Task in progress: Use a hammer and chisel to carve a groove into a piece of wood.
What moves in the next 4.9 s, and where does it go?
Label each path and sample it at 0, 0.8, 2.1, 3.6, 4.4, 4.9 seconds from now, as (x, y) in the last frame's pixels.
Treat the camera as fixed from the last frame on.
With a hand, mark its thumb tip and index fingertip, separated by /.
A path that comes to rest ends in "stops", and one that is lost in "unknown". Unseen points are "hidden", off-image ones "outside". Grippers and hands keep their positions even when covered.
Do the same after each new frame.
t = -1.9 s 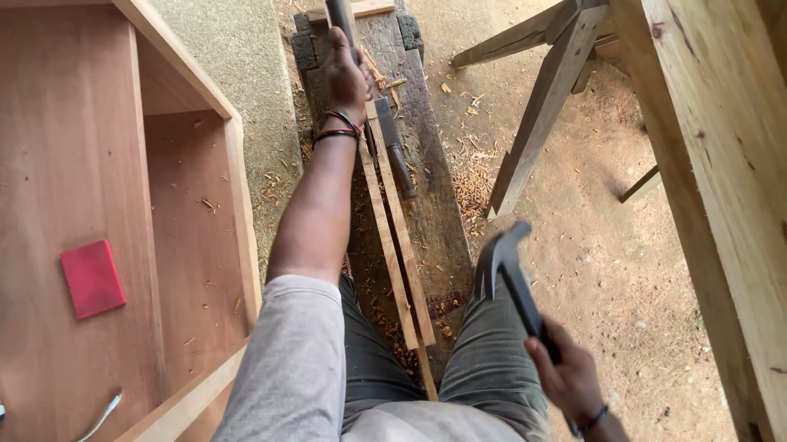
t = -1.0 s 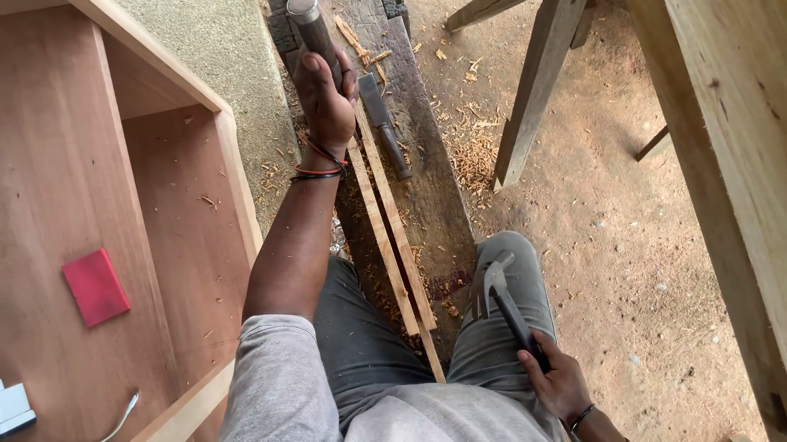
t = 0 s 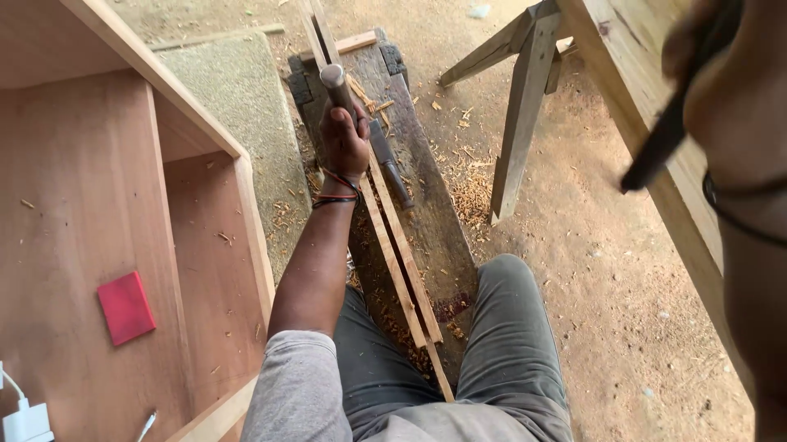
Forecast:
claw hammer with black handle: (695, 80) hidden (531, 358) (565, 152) (427, 87) (496, 249)
narrow chisel with metal-capped wooden handle: (346, 110) (339, 107) (338, 95) (352, 112) (364, 117) (347, 89)
left hand: (336, 109)/(358, 112) (329, 108)/(354, 107) (318, 82)/(350, 94) (352, 118)/(366, 110) (361, 124)/(374, 111) (345, 93)/(364, 97)

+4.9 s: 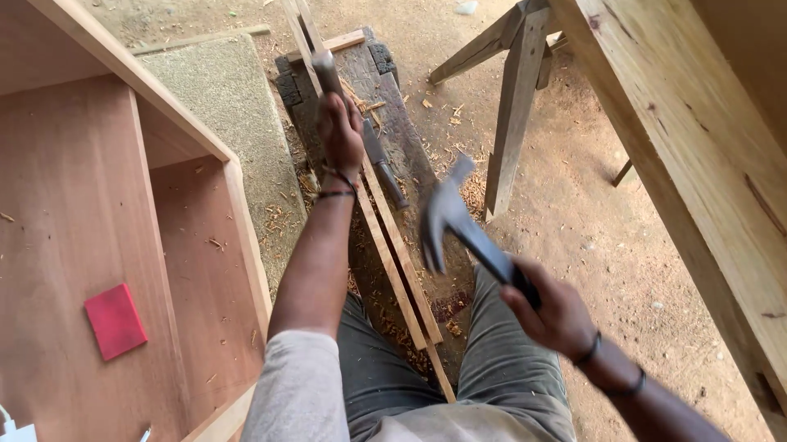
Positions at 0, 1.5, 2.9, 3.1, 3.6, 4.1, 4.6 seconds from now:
claw hammer with black handle: (486, 253) (520, 360) (496, 70) (487, 121) (475, 191) (523, 357) (518, 347)
narrow chisel with metal-capped wooden handle: (334, 98) (335, 123) (333, 114) (333, 113) (326, 95) (324, 96) (309, 112)
left hand: (332, 102)/(352, 105) (321, 118)/(350, 126) (327, 119)/(350, 121) (326, 119)/(350, 120) (315, 92)/(341, 109) (298, 77)/(331, 100) (298, 112)/(326, 112)
right hand: (504, 298)/(511, 263) (534, 388)/(541, 366) (465, 75)/(472, 68) unknown

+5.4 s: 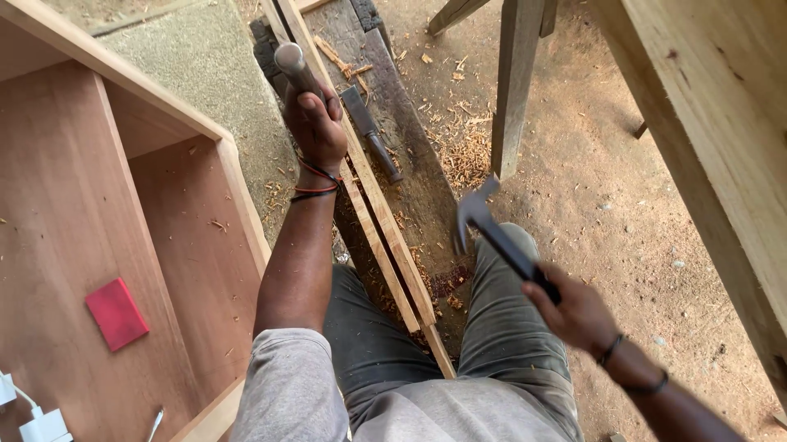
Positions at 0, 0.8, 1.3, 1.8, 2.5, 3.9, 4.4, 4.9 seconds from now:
claw hammer with black handle: (509, 252) (391, 95) (435, 175) (525, 322) (523, 305) hidden (407, 119) (533, 318)
narrow chisel with metal-capped wooden handle: (310, 93) (321, 108) (328, 149) (299, 74) (307, 84) (314, 85) (306, 68) (317, 82)
left hand: (302, 95)/(324, 91) (319, 110)/(337, 108) (324, 139)/(341, 119) (263, 42)/(303, 69) (296, 84)/(323, 87) (305, 89)/(328, 89) (302, 82)/(331, 90) (285, 57)/(323, 81)
right hand: (527, 290)/(535, 268) (425, 164)/(438, 99) (460, 223)/(467, 185) (536, 352)/(547, 330) (531, 333)/(542, 313) unknown

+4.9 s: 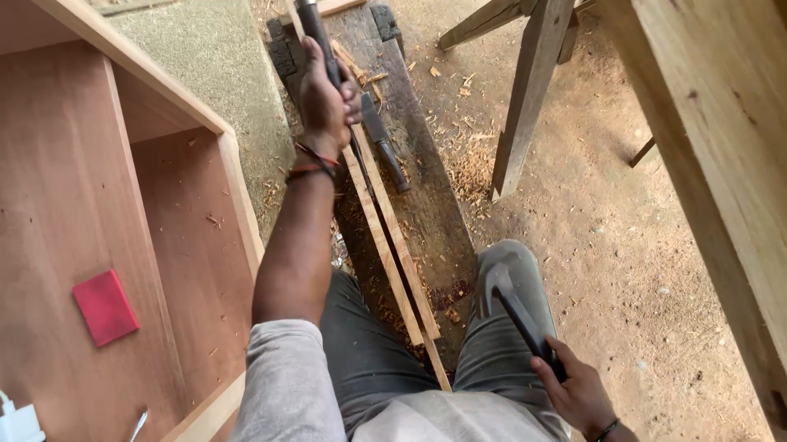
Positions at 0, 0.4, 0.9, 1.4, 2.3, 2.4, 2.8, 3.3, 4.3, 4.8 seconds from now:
claw hammer with black handle: (526, 325) (517, 324) (517, 324) (521, 124) (446, 36) (369, 97) (408, 45) (442, 172) (504, 304) (517, 312)
narrow chisel with metal-capped wooden handle: (331, 74) (329, 80) (336, 82) (330, 82) (335, 88) (332, 89) (335, 91) (324, 62) (389, 276) (402, 295)
left hand: (301, 45)/(336, 73) (319, 84)/(348, 87) (326, 89)/(353, 86) (323, 91)/(349, 91) (323, 95)/(349, 91) (323, 96)/(349, 91) (324, 98)/(349, 96) (318, 63)/(342, 73) (431, 292)/(410, 287) (403, 324)/(424, 311)
right hand: (531, 357)/(543, 337) (525, 355)/(535, 336) (527, 352)/(535, 330) (520, 186)/(535, 152) (414, 85)/(432, 44) (400, 123)/(419, 94) (405, 109)/(424, 60) (465, 227)/(472, 197) (512, 336)/(523, 314) (521, 344)/(534, 321)

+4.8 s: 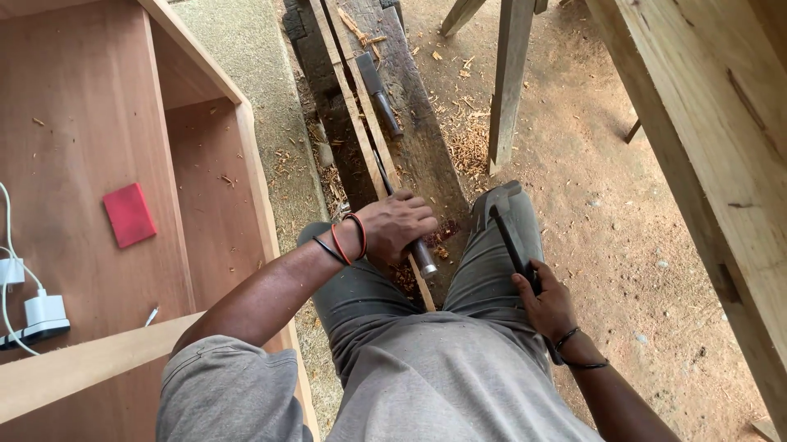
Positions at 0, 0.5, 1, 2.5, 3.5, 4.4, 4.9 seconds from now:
claw hammer with black handle: (513, 250) (491, 290) (449, 242) (445, 239) (465, 243) (472, 269) (461, 278)
narrow chisel with metal-capped wooden handle: (401, 219) (393, 197) (390, 188) (389, 192) (366, 139) (390, 197) (390, 194)
left hand: (402, 247)/(421, 233) (397, 217)/(406, 206) (402, 207)/(406, 194) (419, 205)/(402, 201) (395, 140)/(382, 145) (420, 207)/(402, 210) (419, 205)/(402, 207)
right hand: (517, 278)/(531, 260) (498, 281)/(506, 270) (451, 235)/(468, 240) (446, 229)/(468, 235) (457, 231)/(479, 234) (451, 259)/(478, 259) (440, 246)/(463, 249)

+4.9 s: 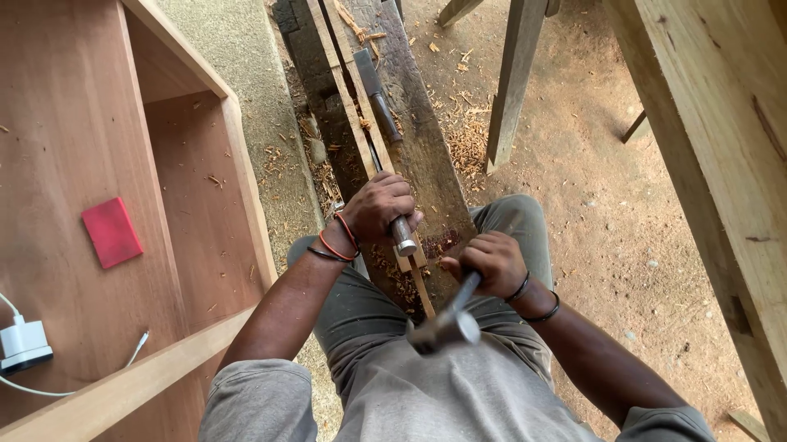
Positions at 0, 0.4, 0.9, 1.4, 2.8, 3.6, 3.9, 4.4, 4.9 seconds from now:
claw hammer with black handle: (464, 292) (464, 299) (456, 251) (446, 240) (449, 244) (516, 295) (517, 284) (511, 293) (457, 285)
narrow chisel with metal-capped wooden handle: (391, 203) (390, 201) (390, 196) (390, 189) (387, 180) (367, 110) (384, 220) (390, 214) (389, 211)
left hand: (421, 215)/(403, 217) (418, 213)/(401, 214) (413, 210)/(402, 208) (409, 202)/(401, 201) (407, 193)/(398, 191) (412, 126)/(392, 131) (410, 226)/(391, 225) (421, 231)/(402, 230) (415, 223)/(396, 225)
right hand: (442, 259)/(465, 261) (444, 259)/(469, 262) (446, 241)/(469, 249) (445, 231)/(464, 234) (443, 226)/(464, 234) (521, 304)/(528, 299) (517, 294)/(526, 289) (510, 298)/(515, 289) (448, 268)/(471, 271)

